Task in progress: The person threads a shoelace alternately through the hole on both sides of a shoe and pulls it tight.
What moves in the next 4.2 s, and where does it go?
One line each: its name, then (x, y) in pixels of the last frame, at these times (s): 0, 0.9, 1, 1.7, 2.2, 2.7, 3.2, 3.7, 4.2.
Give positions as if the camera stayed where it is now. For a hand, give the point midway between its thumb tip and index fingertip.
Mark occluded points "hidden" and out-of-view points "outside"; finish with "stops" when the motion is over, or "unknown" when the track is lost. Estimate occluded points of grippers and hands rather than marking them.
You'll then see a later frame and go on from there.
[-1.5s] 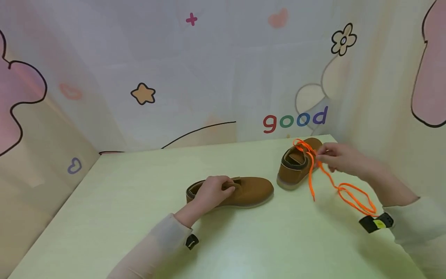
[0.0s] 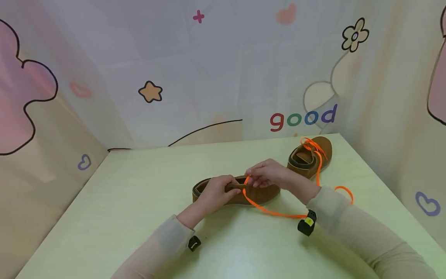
orange shoelace: (289, 216) (250, 204) (250, 204) (252, 205) (252, 205) (251, 205) (246, 196) stops
left hand: (241, 187) (238, 176) (235, 172) (230, 169) (230, 168) (231, 169) stops
right hand: (249, 171) (310, 129) (297, 137) (250, 175) (245, 171) (242, 166) (258, 111) (254, 110) (249, 112)

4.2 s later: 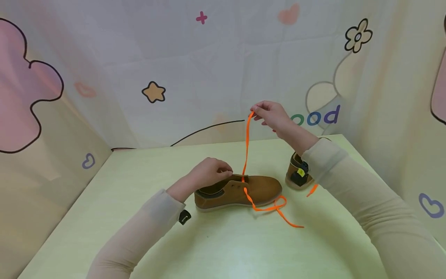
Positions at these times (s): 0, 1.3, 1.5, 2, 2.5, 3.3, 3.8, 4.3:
orange shoelace: (248, 197) (249, 197) (250, 197) (253, 204) (254, 206) (248, 195) (249, 195) (253, 199)
left hand: (234, 172) (236, 184) (235, 185) (235, 185) (235, 187) (234, 186) (231, 179) (233, 173)
right hand: (251, 112) (252, 123) (253, 144) (247, 189) (240, 189) (228, 144) (262, 182) (294, 210)

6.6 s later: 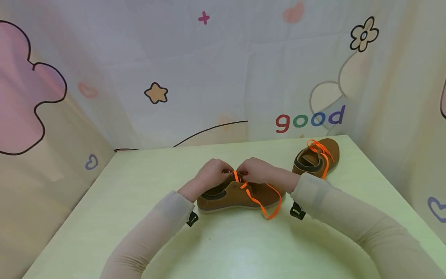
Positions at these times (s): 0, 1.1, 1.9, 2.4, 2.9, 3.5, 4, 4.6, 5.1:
orange shoelace: (252, 197) (251, 197) (244, 175) (248, 180) (247, 184) (248, 187) (233, 185) (242, 180) (242, 181)
left hand: (235, 171) (234, 169) (234, 172) (241, 170) (234, 184) (234, 185) (231, 184) stops
right hand: (242, 176) (237, 170) (259, 99) (254, 126) (249, 172) (238, 181) (233, 184) (234, 154) (241, 147)

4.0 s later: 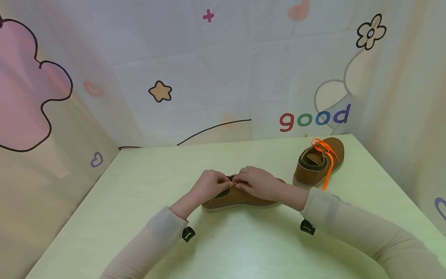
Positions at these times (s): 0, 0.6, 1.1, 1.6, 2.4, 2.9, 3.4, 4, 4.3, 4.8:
orange shoelace: (236, 184) (245, 179) (245, 180) (246, 184) (247, 182) (245, 186) (245, 185) (243, 179) stops
left hand: (234, 182) (235, 182) (235, 182) (234, 173) (236, 173) (236, 172) (235, 172) (235, 171) (236, 172) (222, 183)
right hand: (237, 182) (238, 152) (246, 146) (250, 174) (242, 152) (246, 175) (238, 171) (237, 137) (236, 139) (259, 176)

